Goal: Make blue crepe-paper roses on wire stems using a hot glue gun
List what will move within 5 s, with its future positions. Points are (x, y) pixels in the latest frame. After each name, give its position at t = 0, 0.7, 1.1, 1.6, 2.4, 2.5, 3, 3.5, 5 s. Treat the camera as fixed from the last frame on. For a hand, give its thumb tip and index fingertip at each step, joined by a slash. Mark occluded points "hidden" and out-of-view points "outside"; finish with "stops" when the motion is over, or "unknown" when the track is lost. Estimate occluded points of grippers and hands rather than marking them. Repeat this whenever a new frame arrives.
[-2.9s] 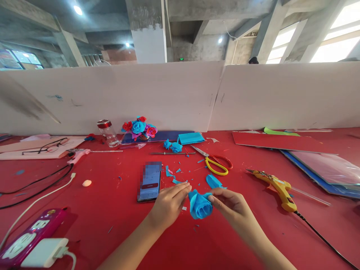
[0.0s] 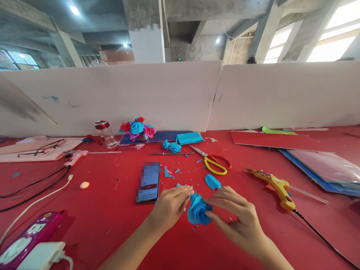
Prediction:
blue crepe-paper rose on wire stem: (199, 210) (200, 205) (199, 204) (198, 200) (193, 195) (189, 190) (185, 182) (186, 182) (190, 195)
left hand: (190, 196)/(197, 194) (185, 194)/(193, 189) (186, 193)/(192, 188) (188, 192)/(192, 189) (186, 193)/(188, 201) (183, 190)/(180, 203) (178, 184)/(174, 198) (175, 182)/(179, 191) (187, 194)/(181, 207)
right hand: (208, 210)/(202, 204) (208, 196)/(206, 206) (206, 195)/(206, 200) (204, 201)/(205, 200) (205, 199)/(207, 199) (207, 193)/(206, 195) (198, 180)/(199, 178) (195, 184)/(191, 186) (201, 189)/(205, 191)

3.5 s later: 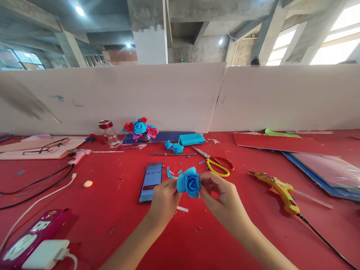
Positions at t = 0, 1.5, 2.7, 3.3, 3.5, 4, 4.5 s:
blue crepe-paper rose on wire stem: (190, 183) (194, 196) (202, 174) (204, 175) (203, 172) (202, 173) (206, 175)
left hand: (179, 183)/(182, 192) (191, 195)/(185, 208) (197, 193)/(202, 194) (200, 192)/(201, 197) (198, 189)/(199, 194) (200, 192)/(200, 196) (203, 193)/(203, 197)
right hand: (200, 185)/(196, 188) (206, 191)/(210, 193) (216, 178)/(212, 177) (216, 179)/(214, 181) (217, 181)/(213, 183) (215, 180)/(212, 175) (219, 182)/(216, 183)

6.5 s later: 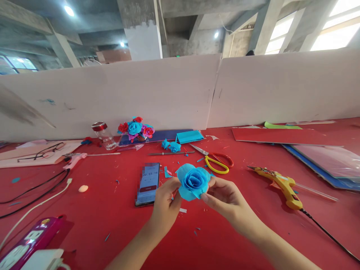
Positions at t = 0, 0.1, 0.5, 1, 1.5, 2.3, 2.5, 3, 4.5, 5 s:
blue crepe-paper rose on wire stem: (193, 182) (192, 182) (196, 185) (198, 186) (196, 189) (203, 202) (202, 201) (200, 203) (202, 173) (192, 164)
left hand: (183, 188)/(188, 196) (180, 187)/(185, 195) (179, 187)/(189, 191) (177, 187)/(188, 183) (178, 186)/(190, 185) (180, 190)/(193, 186) (178, 190)/(192, 185) (181, 192)/(192, 186) (188, 186)/(191, 189) (183, 180)/(186, 183)
right hand: (201, 194)/(206, 197) (201, 193)/(204, 195) (201, 193)/(203, 197) (202, 196)/(203, 198) (199, 202)/(202, 203) (211, 196)/(206, 200) (212, 191)/(207, 197) (210, 195)/(205, 200) (215, 179)/(215, 177) (225, 171)/(223, 173)

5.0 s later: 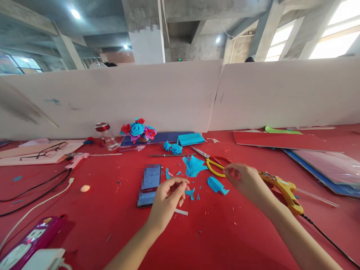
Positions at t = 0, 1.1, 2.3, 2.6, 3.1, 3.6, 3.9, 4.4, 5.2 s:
blue crepe-paper rose on wire stem: (194, 167) (201, 185) (193, 206) (192, 207) (171, 182) (178, 167) (185, 169) stops
left hand: (186, 182)/(189, 185) (188, 185)/(191, 197) (188, 192)/(197, 190) (191, 196)/(196, 191) (190, 187)/(189, 190) (190, 185)/(191, 185) (195, 190)/(195, 189) stops
right hand: (226, 174)/(225, 176) (217, 189)/(216, 195) (223, 192)/(216, 194) (222, 191)/(217, 194) (223, 188)/(222, 196) (222, 187)/(219, 192) (221, 186)/(217, 187) (219, 190)/(215, 192) (221, 187)/(219, 192)

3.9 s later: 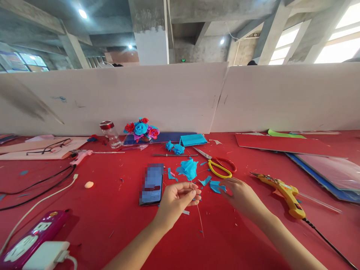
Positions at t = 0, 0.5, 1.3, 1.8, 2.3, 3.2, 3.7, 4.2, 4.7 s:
single blue crepe-paper petal: hidden hidden hidden hidden hidden hidden hidden (215, 203) (222, 215)
right hand: (222, 187)/(218, 188) (220, 191)/(216, 193) (222, 188)/(220, 193) (223, 191)/(215, 189) (220, 187)/(215, 187) (215, 195)/(212, 194) (221, 188)/(216, 189) (225, 204)/(220, 211) (242, 216)/(227, 214)

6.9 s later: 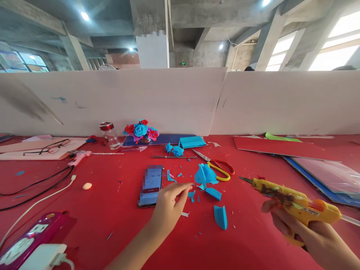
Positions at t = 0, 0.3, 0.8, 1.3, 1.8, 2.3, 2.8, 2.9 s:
yellow hot glue gun: (295, 204) (272, 207) (241, 211) (241, 211) (236, 212) (245, 213) (247, 211) (242, 213)
left hand: (187, 189)/(194, 186) (190, 189)/(196, 189) (193, 190)/(198, 190) (193, 190)/(199, 191) (194, 191)/(200, 194) (194, 190)/(197, 189) stops

